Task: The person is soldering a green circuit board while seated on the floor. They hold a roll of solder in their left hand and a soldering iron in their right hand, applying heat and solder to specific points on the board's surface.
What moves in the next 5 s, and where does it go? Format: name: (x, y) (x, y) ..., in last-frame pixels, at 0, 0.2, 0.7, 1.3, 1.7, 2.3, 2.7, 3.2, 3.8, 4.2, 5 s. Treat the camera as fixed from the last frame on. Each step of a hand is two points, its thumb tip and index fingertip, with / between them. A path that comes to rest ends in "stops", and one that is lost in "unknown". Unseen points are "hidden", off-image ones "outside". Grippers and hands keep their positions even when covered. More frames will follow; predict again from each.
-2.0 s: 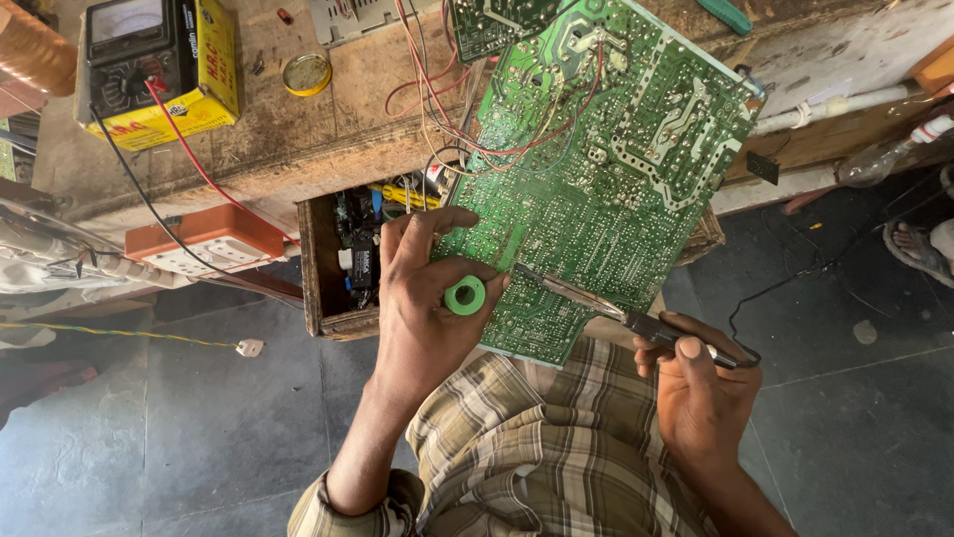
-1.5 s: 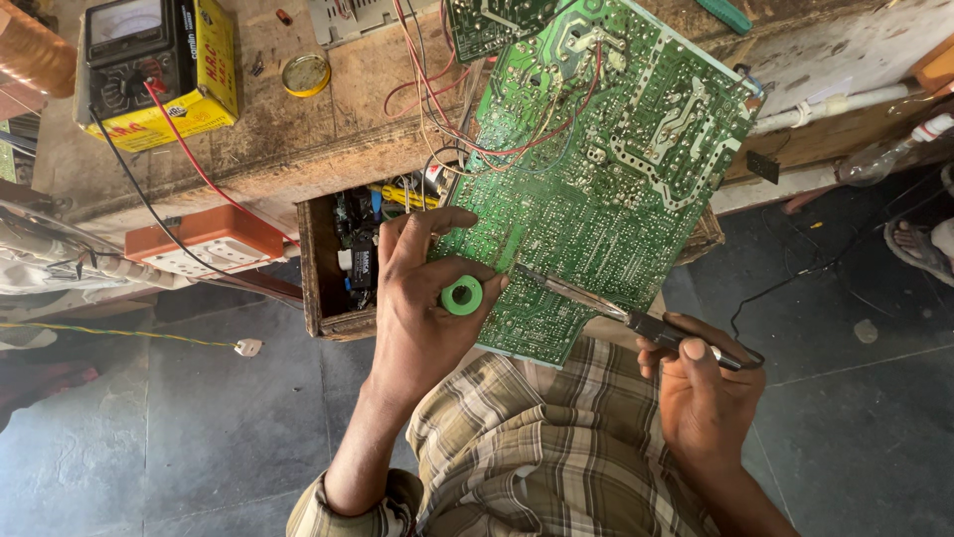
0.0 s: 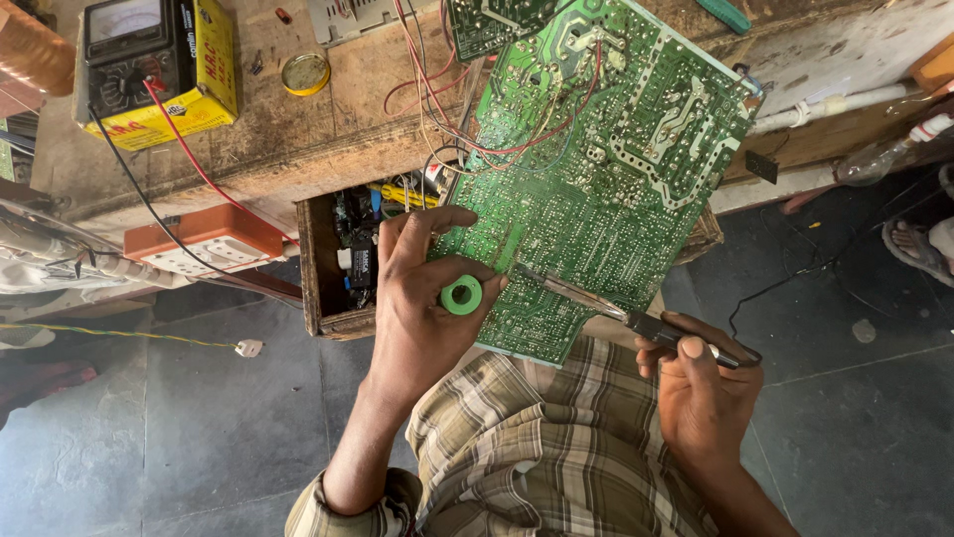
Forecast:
black-handled soldering iron: (638, 321) (638, 321) (637, 322) (639, 324) (636, 323) (638, 325) (636, 323) (638, 320) (652, 314) (660, 305) (659, 290)
large green circuit board: (593, 182) (593, 181) (594, 181) (593, 182) (595, 180) (596, 181) (595, 181) (593, 182) (587, 180) (577, 186) (560, 194)
left hand: (500, 287)/(489, 277) (501, 287)/(490, 276) (500, 287)/(492, 275) (502, 288)/(491, 277) (502, 287)/(493, 276) (503, 289)/(491, 278) (503, 289)/(491, 277) (501, 289)/(493, 277) (495, 295)/(486, 284) (489, 296)/(477, 286) (481, 300)/(468, 289)
right hand: (690, 341)/(673, 321) (691, 342)/(673, 321) (687, 343)/(668, 320) (689, 344)/(673, 322) (688, 343)/(671, 323) (691, 344)/(673, 322) (690, 343)/(668, 320) (692, 336)/(669, 318) (710, 330)/(688, 311) (724, 311)/(700, 300) (726, 284)/(697, 288)

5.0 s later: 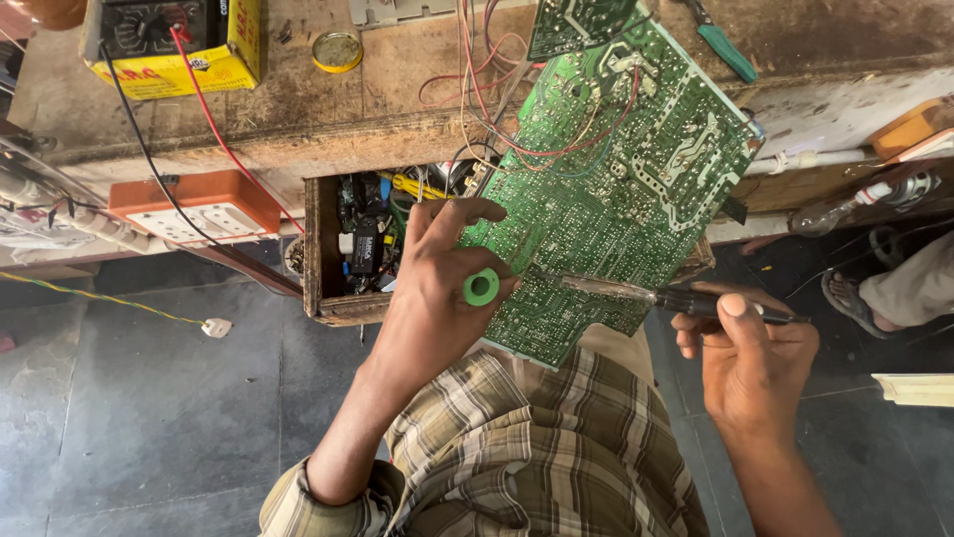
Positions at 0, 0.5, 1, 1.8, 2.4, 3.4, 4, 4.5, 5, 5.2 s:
green solder spool: (480, 286) (443, 313) (461, 313) (464, 301) (474, 295) (487, 291) stops
black-handled soldering iron: (668, 298) (685, 289) (654, 267) (645, 362) (629, 341) stops
large green circuit board: (608, 194) (568, 198) (548, 210) (592, 208) (609, 195) (623, 197) stops
left hand: (515, 286)/(504, 274) (466, 315)/(457, 299) (462, 326)/(461, 300) (480, 304)/(482, 289) (501, 296)/(497, 284) (513, 290)/(510, 280) stops
right hand: (732, 298)/(703, 300) (747, 287)/(720, 281) (712, 258)/(685, 258) (688, 390)/(671, 362) (678, 364)/(657, 342) (673, 361)/(644, 341) stops

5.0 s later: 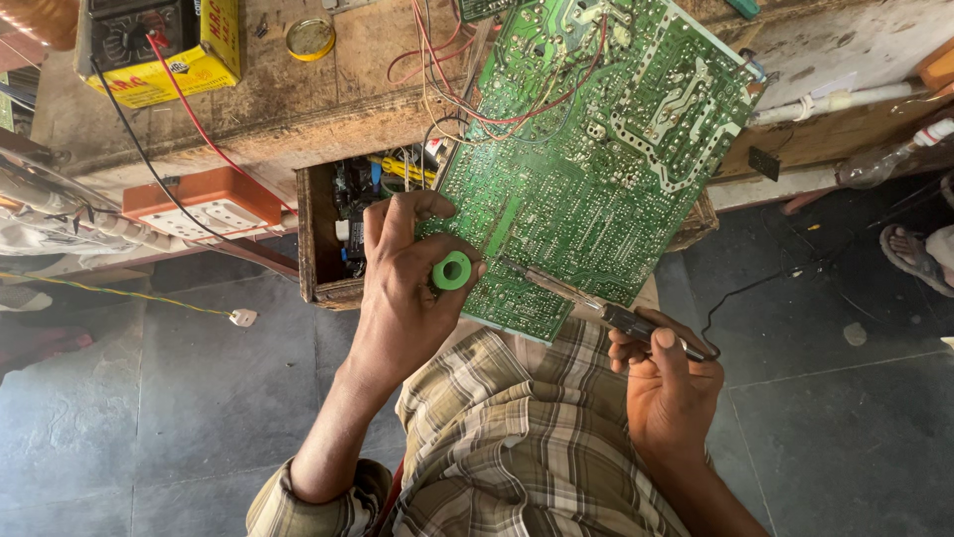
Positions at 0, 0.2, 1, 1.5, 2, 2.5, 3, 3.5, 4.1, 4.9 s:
right hand: (665, 334)/(638, 315) (665, 334)/(638, 315) (665, 334)/(637, 316) (668, 336)/(643, 316) (667, 336)/(639, 317) (667, 336)/(639, 317) (668, 336)/(642, 319) (668, 343)/(645, 320) (666, 345)/(646, 320) (671, 356)/(649, 340)

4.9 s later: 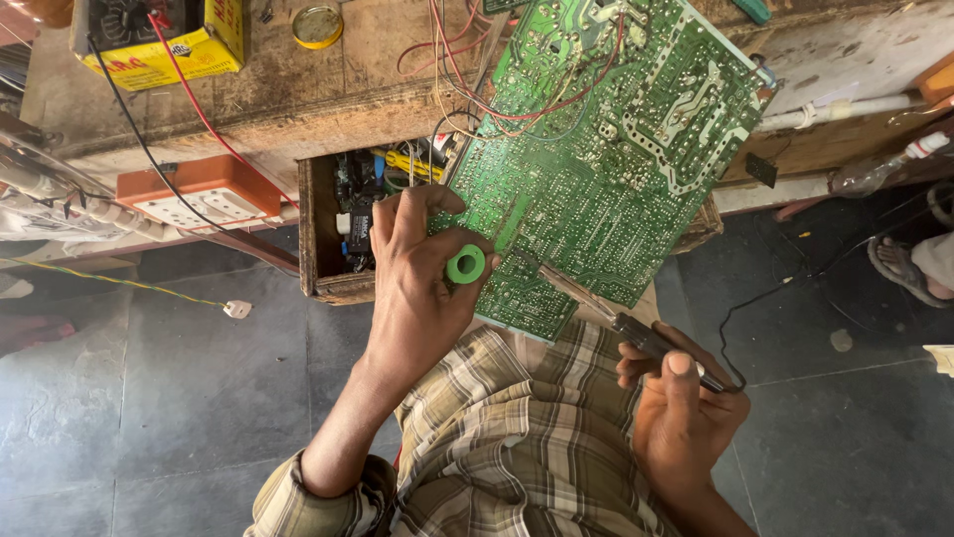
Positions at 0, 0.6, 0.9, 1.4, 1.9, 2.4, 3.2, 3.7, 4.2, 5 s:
black-handled soldering iron: (626, 327) (626, 320) (630, 314) (637, 316) (633, 310) (645, 295) (639, 310) (636, 313) (625, 328) (635, 324)
right hand: (676, 357)/(653, 341) (680, 345)/(660, 326) (688, 333)/(665, 328) (701, 340)/(673, 330) (696, 331)/(671, 323) (698, 308)/(680, 290) (693, 330)/(675, 311) (694, 335)/(673, 322) (672, 364)/(668, 331) (682, 356)/(674, 332)

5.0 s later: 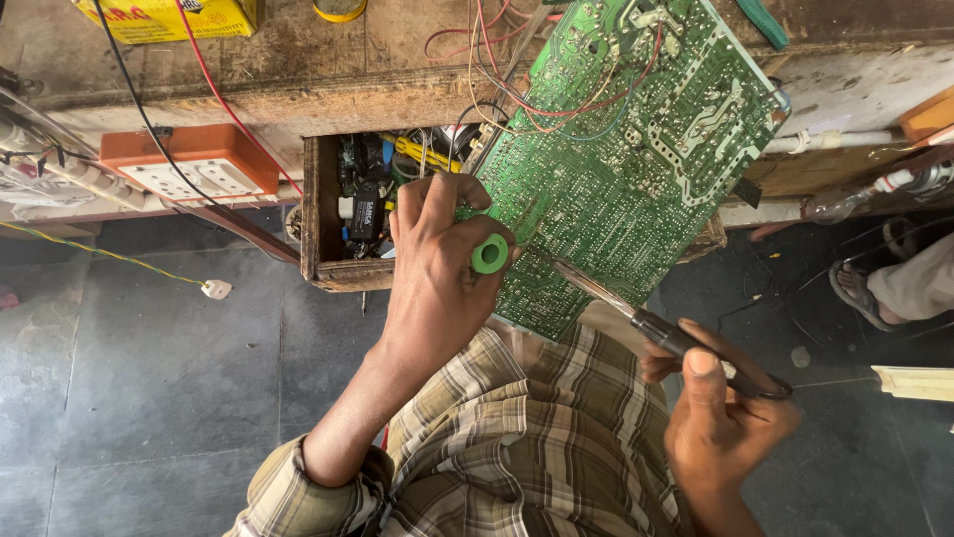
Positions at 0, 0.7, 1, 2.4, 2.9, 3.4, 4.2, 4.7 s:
black-handled soldering iron: (648, 322) (644, 318) (657, 318) (691, 277) (681, 237) (672, 230) stops
large green circuit board: (619, 158) (617, 158) (617, 160) (609, 160) (595, 159) (589, 156) stops
left hand: (511, 257)/(508, 244) (509, 257)/(506, 244) (508, 259)/(504, 247) (506, 260)/(503, 244) (493, 258)/(492, 245) stops
right hand: (696, 355)/(684, 332) (693, 349)/(680, 327) (709, 347)/(692, 329) (760, 284)/(727, 283) (753, 219)/(726, 233) (741, 207)/(716, 229) (730, 232)/(710, 226) (731, 225)/(709, 222)

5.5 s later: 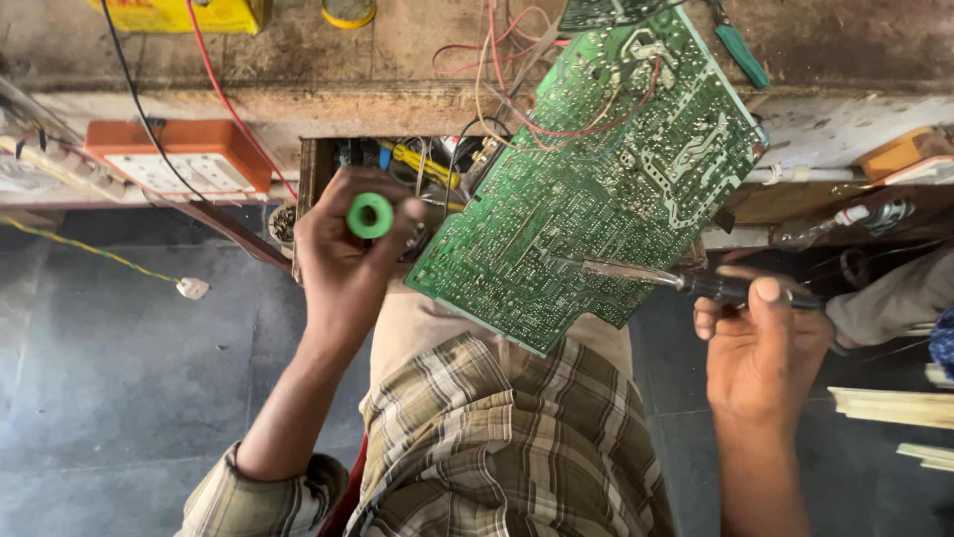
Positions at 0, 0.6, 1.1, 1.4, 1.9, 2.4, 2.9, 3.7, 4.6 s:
green solder spool: (370, 216) (353, 253) (421, 200) (443, 204) (441, 217) (442, 222) (438, 222) stops
black-handled soldering iron: (695, 282) (759, 213) (814, 271) (657, 346) (617, 342) (614, 345) (609, 350) (619, 357) (621, 359)
large green circuit board: (596, 186) (569, 233) (645, 183) (661, 170) (658, 177) (658, 179) (653, 177) (648, 180) (644, 177)
left hand: (419, 208)/(408, 201) (393, 250)/(381, 261) (452, 231)/(445, 191) (477, 252)/(472, 197) (472, 264)/(470, 213) (477, 271)/(470, 220) (473, 269)/(466, 220) stops
right hand: (769, 289)/(734, 288) (799, 246)/(780, 236) (843, 326)/(821, 308) (705, 377)/(680, 363) (661, 373)/(637, 350) (658, 374)/(637, 349) (645, 382)/(632, 350) (645, 391)/(649, 360) (641, 395)/(650, 366)

